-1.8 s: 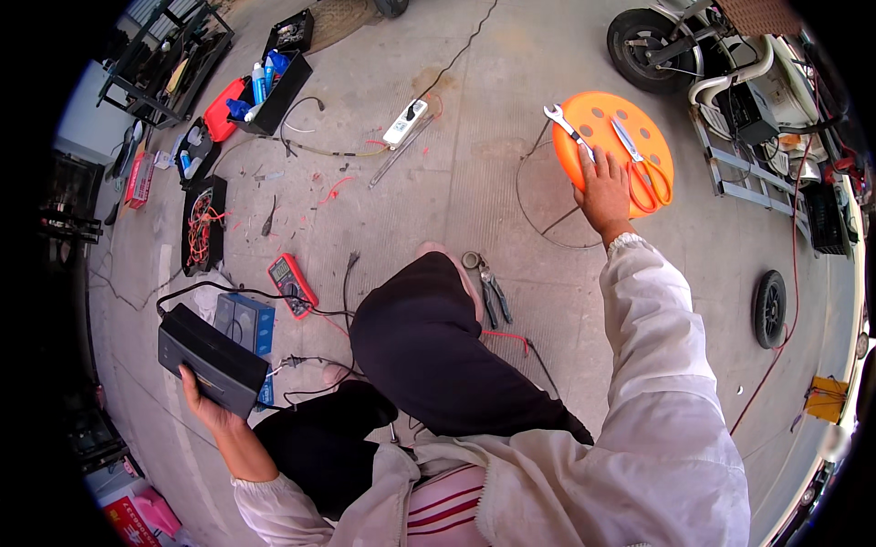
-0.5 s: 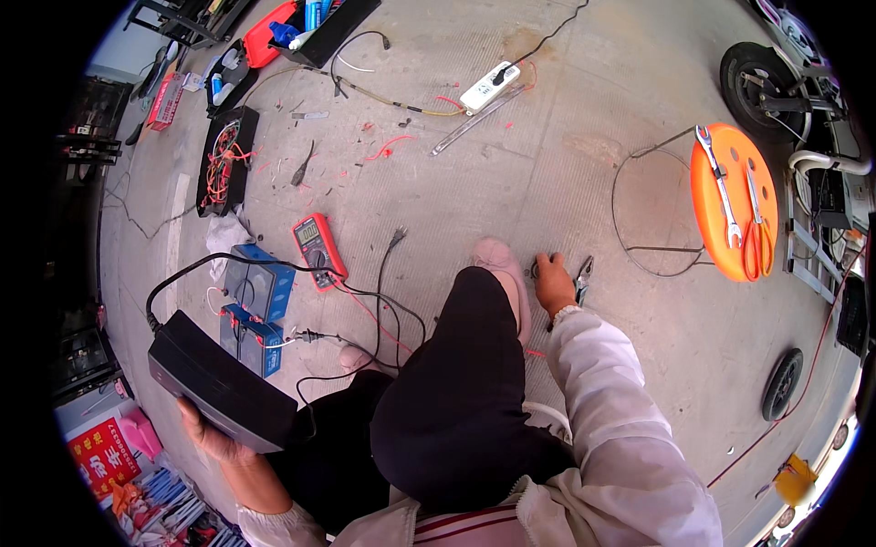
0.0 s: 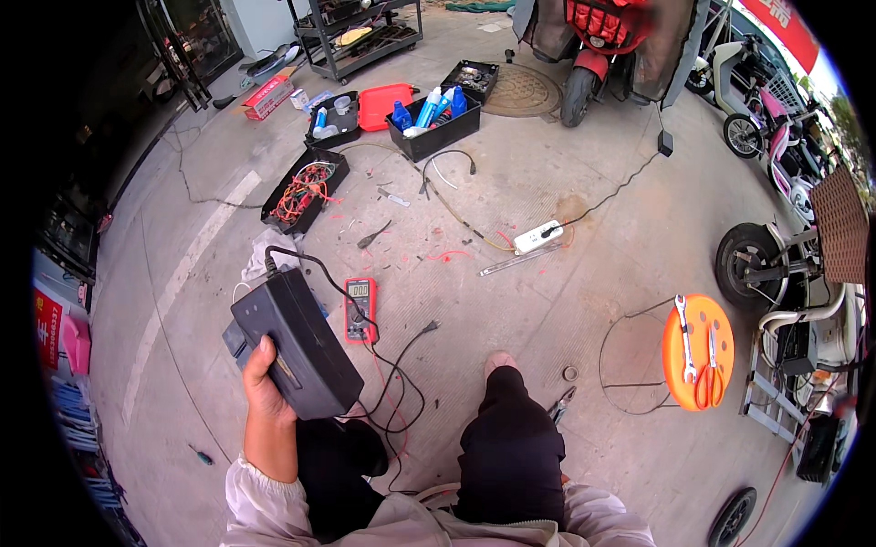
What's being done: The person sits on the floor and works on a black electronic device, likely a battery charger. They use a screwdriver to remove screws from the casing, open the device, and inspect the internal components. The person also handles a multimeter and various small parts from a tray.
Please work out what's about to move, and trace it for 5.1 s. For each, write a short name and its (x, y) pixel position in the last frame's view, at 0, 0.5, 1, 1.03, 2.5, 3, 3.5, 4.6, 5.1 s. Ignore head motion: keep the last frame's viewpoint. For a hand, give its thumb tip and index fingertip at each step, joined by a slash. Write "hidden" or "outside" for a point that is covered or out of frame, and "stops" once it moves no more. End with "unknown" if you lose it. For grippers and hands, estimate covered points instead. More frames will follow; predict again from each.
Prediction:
black battery charger: (296, 345) (284, 344) (292, 289) (293, 292) (281, 350) (276, 323) (271, 325) (402, 215) (404, 221)
left hand: (257, 337)/(288, 315) (253, 333)/(286, 318) (289, 276)/(296, 286) (289, 279)/(295, 287) (255, 366)/(277, 304) (253, 341)/(275, 324) (266, 328)/(274, 342) (406, 205)/(397, 214) (407, 213)/(394, 221)
right hand: (523, 452)/(531, 452) (490, 441)/(499, 442) (473, 395)/(483, 398) (475, 395)/(485, 398) (581, 380)/(587, 380) (508, 187)/(512, 188) (463, 142)/(476, 126) (488, 158)/(498, 144) (486, 106)/(481, 91)

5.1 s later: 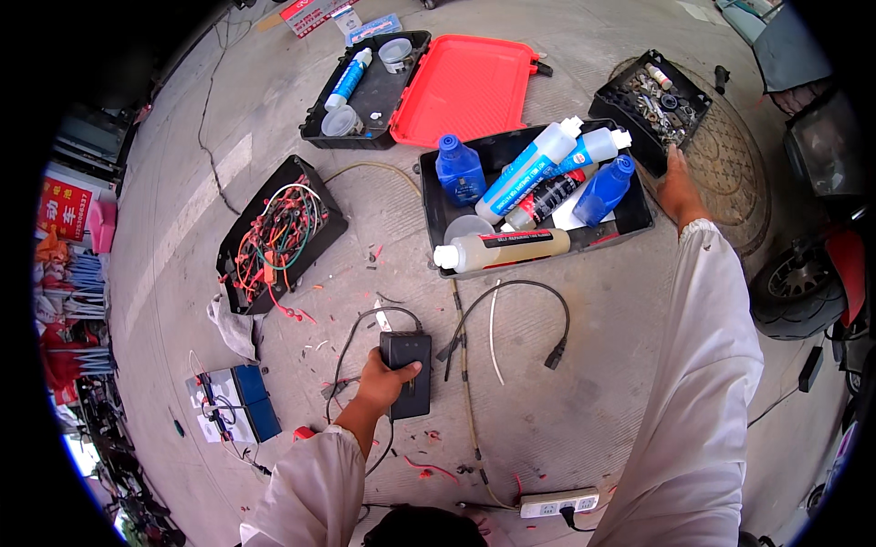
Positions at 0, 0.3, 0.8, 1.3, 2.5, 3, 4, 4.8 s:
black battery charger: (407, 373) (405, 374) (412, 371) (402, 371) outside outside outside outside
black tray of small metal parts: (652, 105) (649, 104) (683, 173) (647, 361) (566, 451) (566, 451) (566, 451) (577, 428)
black braided strap: hidden hidden hidden (619, 351) outside outside hidden hidden
left hand: (416, 365)/(396, 355) (417, 364)/(396, 358) (424, 360)/(399, 354) (412, 360)/(402, 354) outside/(190, 543) outside/(209, 538) outside outside
right hand: (668, 181)/(674, 143) (657, 183)/(668, 150) (687, 252)/(695, 236) (616, 421)/(622, 412) unknown

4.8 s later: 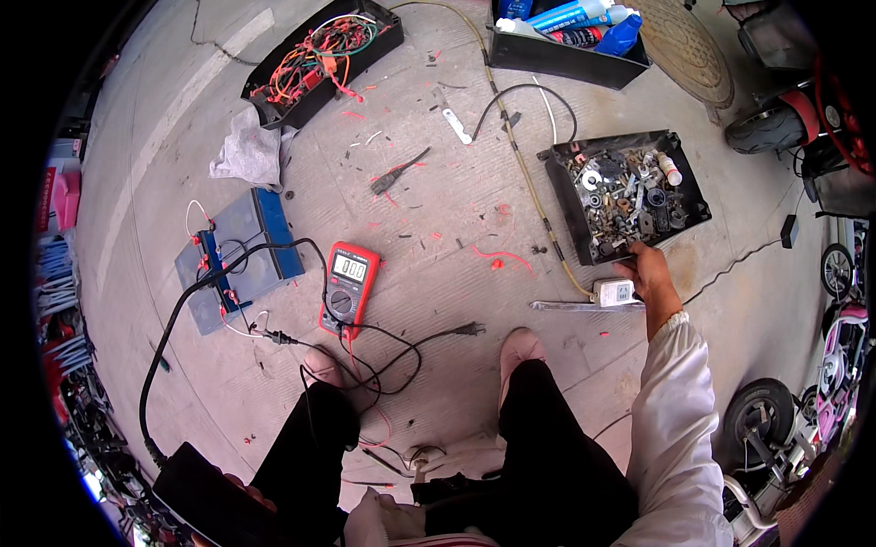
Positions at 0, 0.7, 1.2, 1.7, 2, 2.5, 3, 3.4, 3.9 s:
black tray of small metal parts: (626, 196) (470, 246) (466, 255) stops
left hand: (198, 540)/(215, 471) (187, 529)/(198, 491) (186, 536)/(194, 497) (183, 533)/(190, 491) (178, 533)/(187, 493) (185, 535)/(192, 497) (180, 528)/(186, 485) (179, 530)/(187, 487) (177, 533)/(186, 493)
right hand: (628, 245)/(621, 247) (468, 319)/(473, 335) (464, 256)/(446, 249) (473, 255)/(469, 244) (481, 247)/(477, 233) (458, 266)/(440, 259) (443, 290)/(415, 277) (480, 269)/(476, 263) (445, 326)/(430, 304)

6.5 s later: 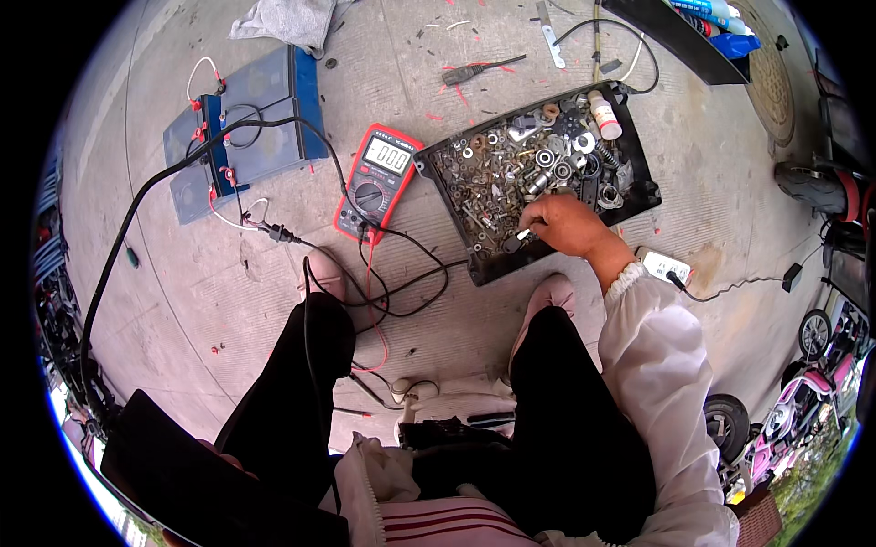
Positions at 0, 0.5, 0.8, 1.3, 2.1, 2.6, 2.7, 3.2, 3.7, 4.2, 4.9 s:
black battery charger: (212, 475) (216, 479) (211, 476) (212, 479) (213, 475) (215, 477) (217, 479) (216, 481) (225, 484) (210, 480) (226, 499)
small silver screw: hidden hidden hidden (483, 233) (492, 223) (499, 216) (499, 212) (524, 205) hidden hidden (526, 215)
left hand: (164, 536)/(167, 465) (155, 516)/(168, 454) (153, 519)/(167, 457) (164, 535)/(176, 469) (161, 535)/(171, 474) (169, 539)/(175, 465) (166, 536)/(171, 465) (165, 537)/(164, 473) (172, 539)/(171, 474) (162, 535)/(164, 468) (213, 527)/(224, 445)
right hand: (535, 225)/(526, 222) (498, 243)/(498, 244) (496, 245)/(497, 244) (487, 236)/(487, 232) (494, 227)/(485, 212) (504, 216)/(490, 201) (507, 213)/(494, 201) (527, 207)/(517, 200) (486, 242)/(485, 240) (484, 239)/(481, 239) (530, 219)/(532, 221)

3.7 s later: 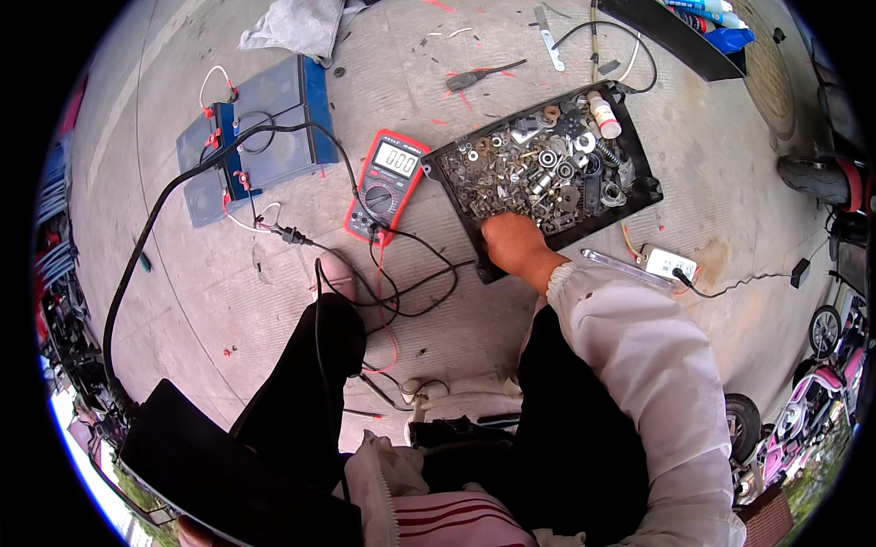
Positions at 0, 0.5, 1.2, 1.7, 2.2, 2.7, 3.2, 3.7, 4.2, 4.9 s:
black battery charger: (230, 469) (215, 464) (229, 478) (346, 535) outside outside outside outside outside outside
small silver screw: hidden hidden (531, 213) outside hidden hidden hidden outside outside outside
left hand: (170, 521)/(175, 456) (159, 516)/(169, 450) (212, 504)/(231, 425) outside/(328, 490) outside outside outside/(461, 530) outside outside outside/(435, 518)
right hand: (493, 243)/(492, 241) (492, 240)/(489, 240) (535, 217)/(536, 219) outside outside outside outside/(475, 516) outside outside outside

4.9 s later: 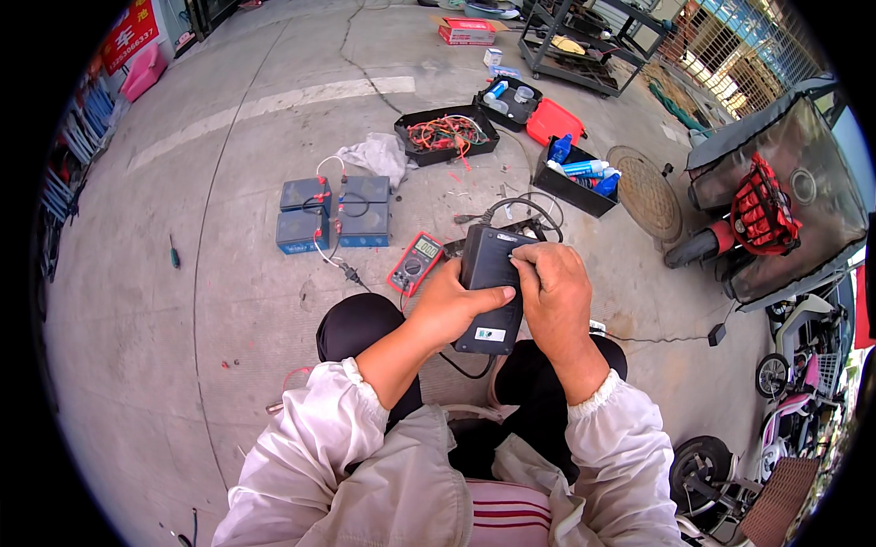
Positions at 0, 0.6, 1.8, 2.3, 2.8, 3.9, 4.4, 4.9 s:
small silver screw: (511, 256) (507, 256) (509, 258) (549, 262) (537, 283) (513, 268) stops
left hand: (509, 292)/(490, 270) (508, 296)/(492, 270) (507, 302)/(496, 288) (500, 287)/(484, 280) (496, 286)/(487, 278) (505, 308)/(490, 283) (504, 302)/(497, 289) (505, 304)/(494, 291)
right hand: (521, 262)/(524, 254) (519, 266)/(517, 254) (526, 274)/(520, 260) (557, 256)/(542, 261) (542, 280)/(534, 264) (519, 277)/(519, 271) (519, 280)/(516, 261) (518, 279)/(521, 270)

